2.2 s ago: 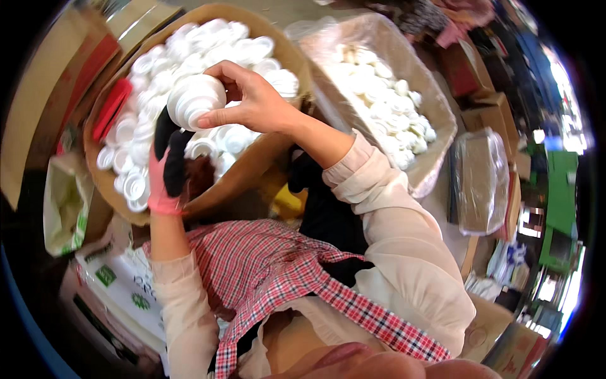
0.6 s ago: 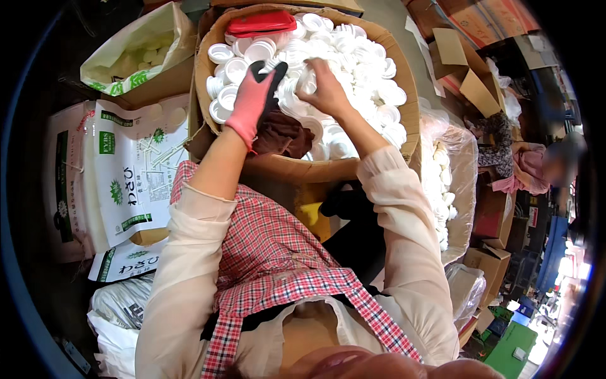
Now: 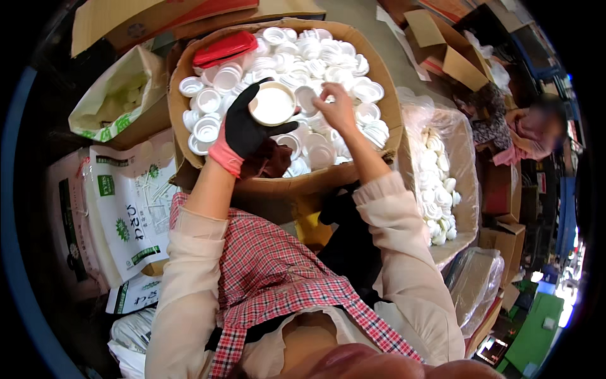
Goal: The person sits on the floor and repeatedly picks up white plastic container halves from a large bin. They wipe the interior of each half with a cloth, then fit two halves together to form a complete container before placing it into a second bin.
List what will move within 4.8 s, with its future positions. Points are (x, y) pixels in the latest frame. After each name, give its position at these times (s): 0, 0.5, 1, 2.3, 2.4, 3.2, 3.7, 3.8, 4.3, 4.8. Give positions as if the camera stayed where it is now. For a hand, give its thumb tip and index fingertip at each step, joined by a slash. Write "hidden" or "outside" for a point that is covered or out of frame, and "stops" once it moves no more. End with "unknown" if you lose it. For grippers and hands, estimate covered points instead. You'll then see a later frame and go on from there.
white round container half: (273, 103) (289, 92) (287, 108) (299, 109) (300, 109) (304, 110) (309, 116) (315, 111) (311, 116) (268, 90)
white ridged container half: (307, 99) (355, 114) (319, 140) (319, 114) (316, 116) (320, 113) (317, 119) (321, 116) (316, 119) (273, 93)
left hand: (281, 110)/(278, 86) (308, 108)/(302, 84) (297, 129)/(303, 98) (311, 125)/(314, 97) (311, 128)/(313, 99) (313, 126)/(308, 94) (320, 132)/(318, 98) (317, 124)/(313, 99) (305, 117)/(304, 107) (277, 107)/(271, 90)
right hand: (316, 99)/(323, 101) (352, 132)/(354, 90) (327, 164)/(311, 128) (314, 137)/(327, 93) (310, 138)/(324, 95) (311, 139)/(324, 95) (332, 118)/(325, 95) (332, 113)/(327, 95) (331, 106)/(323, 100) (310, 120)/(306, 105)

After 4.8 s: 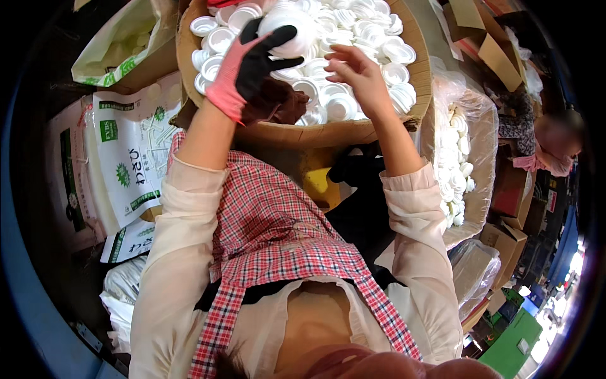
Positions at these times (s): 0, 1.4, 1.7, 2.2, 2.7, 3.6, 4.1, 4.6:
white round container half: (286, 30) (387, 77) (466, 196) (462, 202) (463, 183) hidden hidden hidden
white ridged container half: (291, 33) (388, 82) (466, 197) (462, 202) (463, 183) hidden hidden hidden
dark brown cloth: (279, 102) (320, 104) (317, 102) (293, 92) (294, 90) (285, 71) stops
left hand: (293, 46)/(289, 29) (309, 83)/(317, 62) (310, 75)/(311, 68) (289, 64)/(287, 61) (292, 67)/(289, 61) (340, 102)/(340, 88) (330, 69)/(330, 62) (333, 61)/(329, 53)
right hand: (330, 66)/(327, 51) (399, 110)/(412, 85) (472, 195)/(470, 197) (469, 201)/(467, 208) (459, 199)/(463, 193) (315, 130)/(311, 121) (325, 98)/(330, 91) (319, 110)/(345, 62)

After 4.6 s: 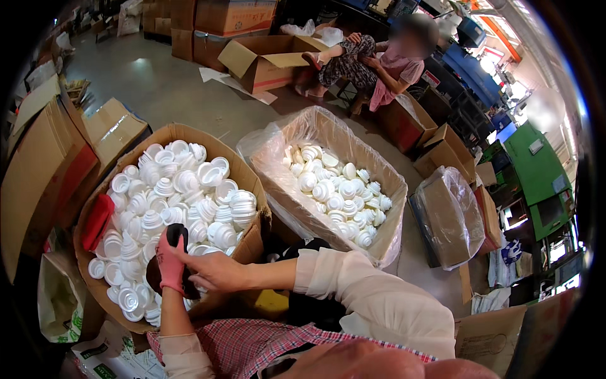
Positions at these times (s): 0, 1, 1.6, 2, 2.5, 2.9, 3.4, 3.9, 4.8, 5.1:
left hand: (180, 236)/(174, 230) (204, 244)/(196, 238) (207, 245)/(200, 238) (196, 238)/(199, 233) (196, 244)/(198, 242) (198, 239)/(203, 234) (194, 254)/(198, 239) (193, 252)/(189, 234) (194, 243)/(194, 238) (188, 240)/(191, 238)
right hand: (198, 282)/(175, 246) (211, 297)/(203, 294) (209, 296)/(204, 295) (193, 243)/(196, 235) (192, 235)/(195, 235) (190, 228)/(195, 224) (190, 239)/(190, 233) (194, 247)/(189, 231) (194, 245)/(190, 231) (193, 241)/(190, 238)

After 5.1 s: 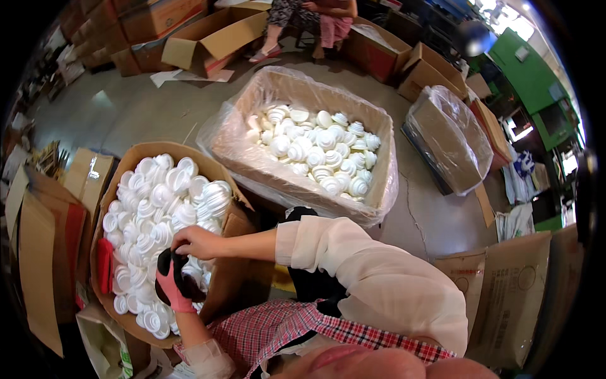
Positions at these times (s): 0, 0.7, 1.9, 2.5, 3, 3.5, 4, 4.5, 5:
left hand: (173, 253)/(177, 249) (179, 257)/(179, 250) (177, 250)/(175, 245) (180, 243)/(174, 248) (184, 246)/(179, 253) (186, 247)/(181, 253) (203, 261)/(193, 253) (210, 261)/(200, 253) (210, 264)/(201, 257)
right hand: (180, 251)/(177, 249) (181, 251)/(177, 250) (183, 251)/(175, 241) (201, 281)/(171, 260) (199, 279)/(199, 275) (199, 281)/(201, 276) (215, 289)/(215, 283) (219, 287)/(220, 280) (221, 289)/(221, 284)

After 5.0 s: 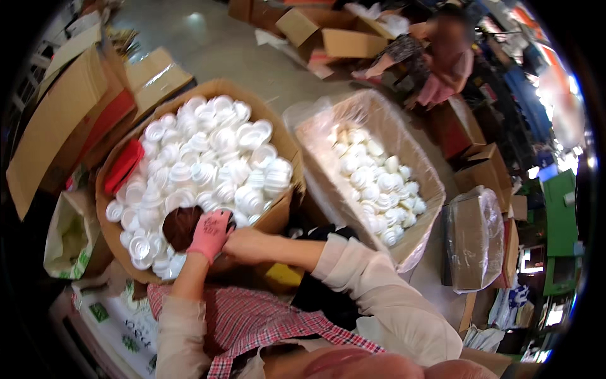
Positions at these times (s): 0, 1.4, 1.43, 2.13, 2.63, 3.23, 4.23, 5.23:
right hand: (232, 257)/(235, 252) (502, 62)/(506, 52) (494, 66)/(496, 55) (227, 234)/(228, 229) (228, 231)/(230, 225) (232, 226)/(229, 219) (231, 224)/(232, 219) (238, 217)/(236, 212)

